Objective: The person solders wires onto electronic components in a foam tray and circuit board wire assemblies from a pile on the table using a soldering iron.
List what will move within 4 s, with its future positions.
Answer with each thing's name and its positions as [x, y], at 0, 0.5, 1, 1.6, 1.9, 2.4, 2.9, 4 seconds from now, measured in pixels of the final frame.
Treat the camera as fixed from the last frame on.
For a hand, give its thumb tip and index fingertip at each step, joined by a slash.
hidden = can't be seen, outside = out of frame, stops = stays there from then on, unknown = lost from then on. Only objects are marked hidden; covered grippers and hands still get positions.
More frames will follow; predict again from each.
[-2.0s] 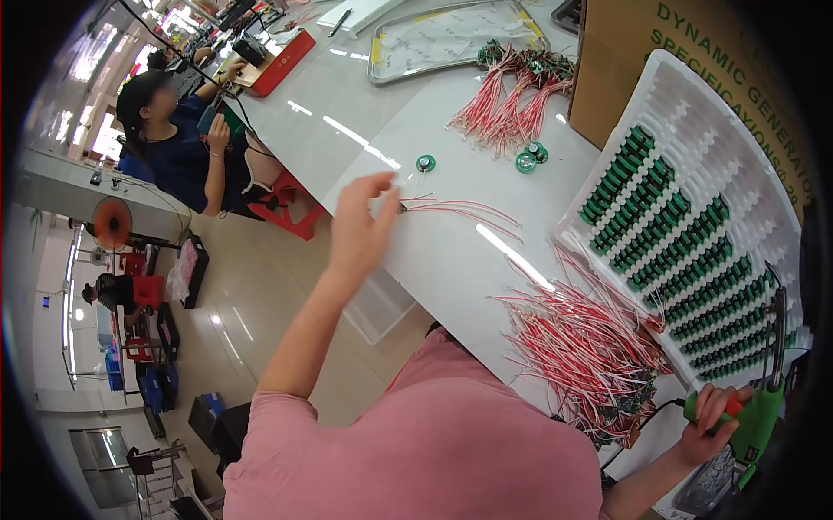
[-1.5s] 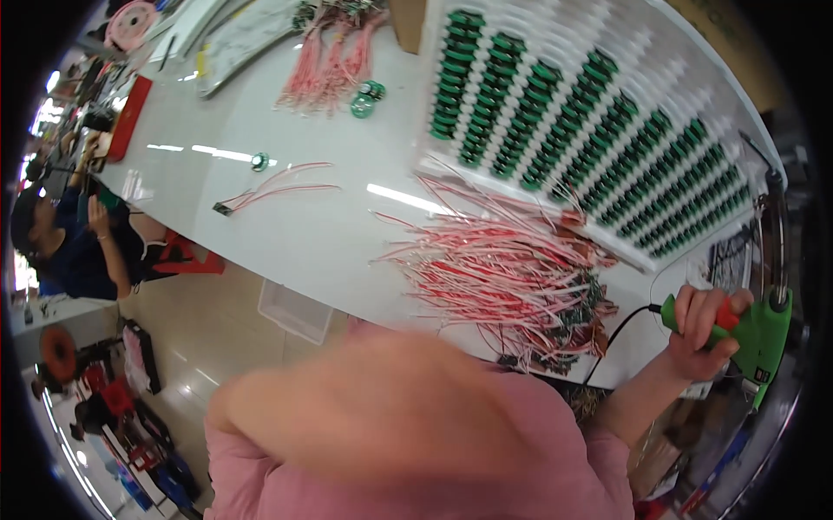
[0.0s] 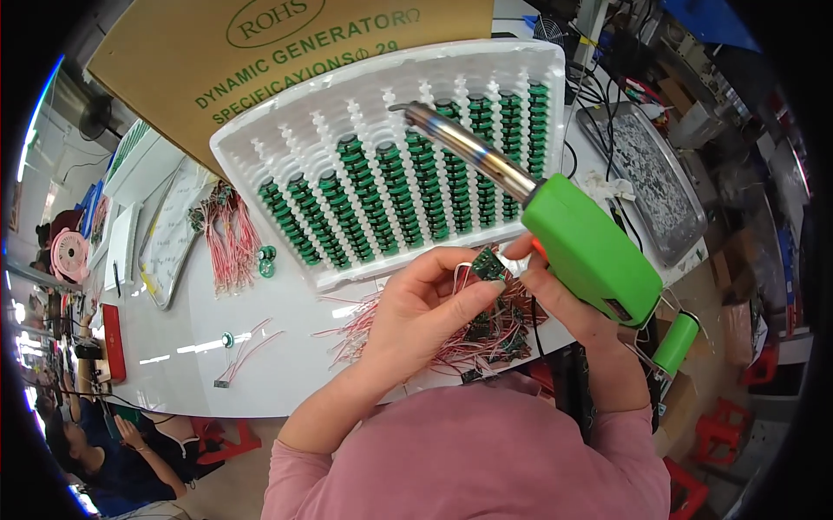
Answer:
green soldering gun: [575, 237] [600, 200] [598, 228] [572, 246] [567, 252] [556, 255] [573, 240] [570, 257]
small circuit board with red and white wires: [488, 266] [535, 259] [525, 282] [500, 270] [497, 275] [493, 268] [515, 250] [495, 287]
left hand: [484, 288]/[480, 260] [474, 274]/[485, 259] [476, 266]/[491, 250] [461, 263]/[461, 243] [467, 262]/[471, 255] [467, 260]/[467, 255] [490, 236]/[494, 237] [474, 280]/[469, 262]
right hand: [518, 275]/[526, 226] [545, 259]/[548, 195] [534, 290]/[535, 229] [511, 282]/[524, 231] [506, 289]/[524, 235] [510, 276]/[518, 238] [528, 258]/[538, 221] [507, 296]/[516, 253]

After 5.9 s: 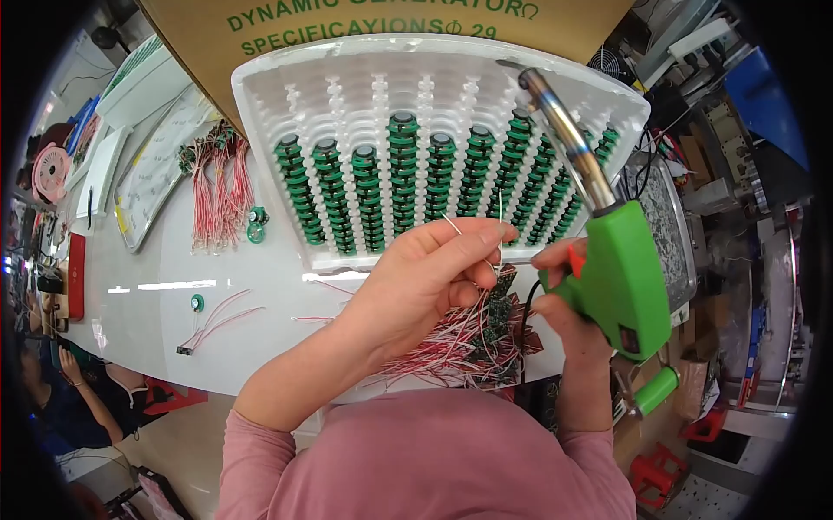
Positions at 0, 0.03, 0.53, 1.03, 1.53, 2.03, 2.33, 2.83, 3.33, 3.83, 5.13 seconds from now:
green soldering gun: [622, 266] [620, 273] [620, 268] [593, 297] [603, 298] [665, 288] [679, 283] [673, 281] [669, 280] [623, 239] [631, 228]
small circuit board with red and white wires: [502, 281] [507, 285] [532, 302] [514, 303] [518, 301] [496, 241] [494, 244] [496, 259] [521, 250] [571, 288] [559, 264]
left hand: [493, 239]/[509, 242] [492, 236]/[509, 239] [515, 294]/[527, 264] [477, 274]/[494, 252] [500, 271]/[521, 252] [489, 193]/[489, 177] [479, 181]/[493, 188] [486, 189]/[504, 199] [507, 202]/[517, 205] [569, 286]/[572, 276] [545, 264]/[550, 264]
right hand: [530, 302]/[559, 251] [523, 308]/[551, 259] [525, 310]/[555, 260] [511, 311]/[540, 278] [526, 306]/[548, 280] [611, 303]/[606, 279] [640, 305]/[633, 266] [636, 277]/[633, 265] [606, 282]/[606, 278] [574, 275]/[581, 226] [564, 256]/[577, 224]

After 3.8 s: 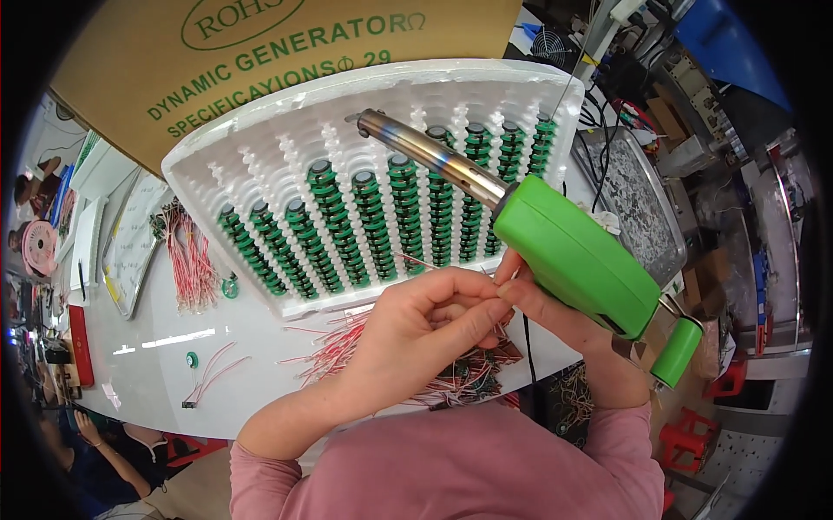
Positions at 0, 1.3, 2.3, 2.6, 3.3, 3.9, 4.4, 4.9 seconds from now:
green soldering gun: [562, 244] [566, 232] [599, 253] [594, 254] [580, 265] [587, 258] stops
small circuit board with red and white wires: [504, 309] [486, 287] [444, 246] stops
left hand: [497, 310]/[505, 296] [466, 291]/[475, 289] [398, 208]/[407, 210] stops
right hand: [506, 295]/[512, 238] [491, 277]/[504, 238] [546, 292]/[552, 258] [543, 281]/[544, 258] [530, 289]/[538, 252] [543, 291]/[548, 253] [551, 283]/[548, 260] [541, 292]/[546, 255]

